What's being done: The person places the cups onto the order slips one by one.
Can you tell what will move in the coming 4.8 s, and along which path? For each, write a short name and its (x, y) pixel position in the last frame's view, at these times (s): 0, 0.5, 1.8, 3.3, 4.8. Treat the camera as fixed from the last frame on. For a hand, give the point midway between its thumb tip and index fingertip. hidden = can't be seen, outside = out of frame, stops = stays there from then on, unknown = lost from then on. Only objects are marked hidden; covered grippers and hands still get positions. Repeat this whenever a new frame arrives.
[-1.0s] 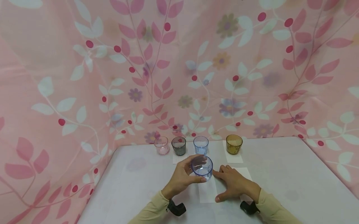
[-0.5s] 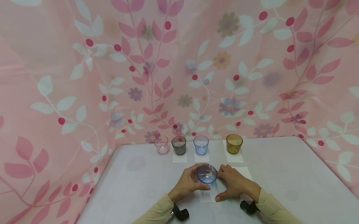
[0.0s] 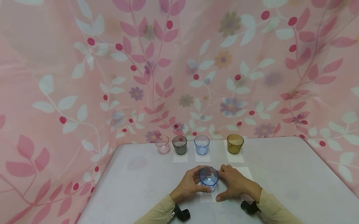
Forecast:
left hand: (211, 179) (210, 179) (149, 141) (159, 144) (158, 138)
right hand: (214, 188) (214, 188) (235, 173) (251, 182) (251, 182)

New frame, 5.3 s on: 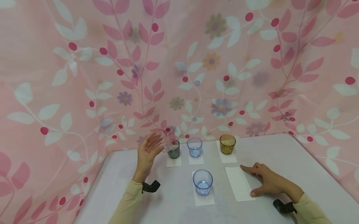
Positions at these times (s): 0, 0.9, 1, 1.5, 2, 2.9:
pink transparent cup: (158, 141) (205, 161) (209, 162) (228, 168) (240, 173) (240, 176)
left hand: (159, 140) (204, 160) (208, 161) (227, 165) (239, 170) (241, 174)

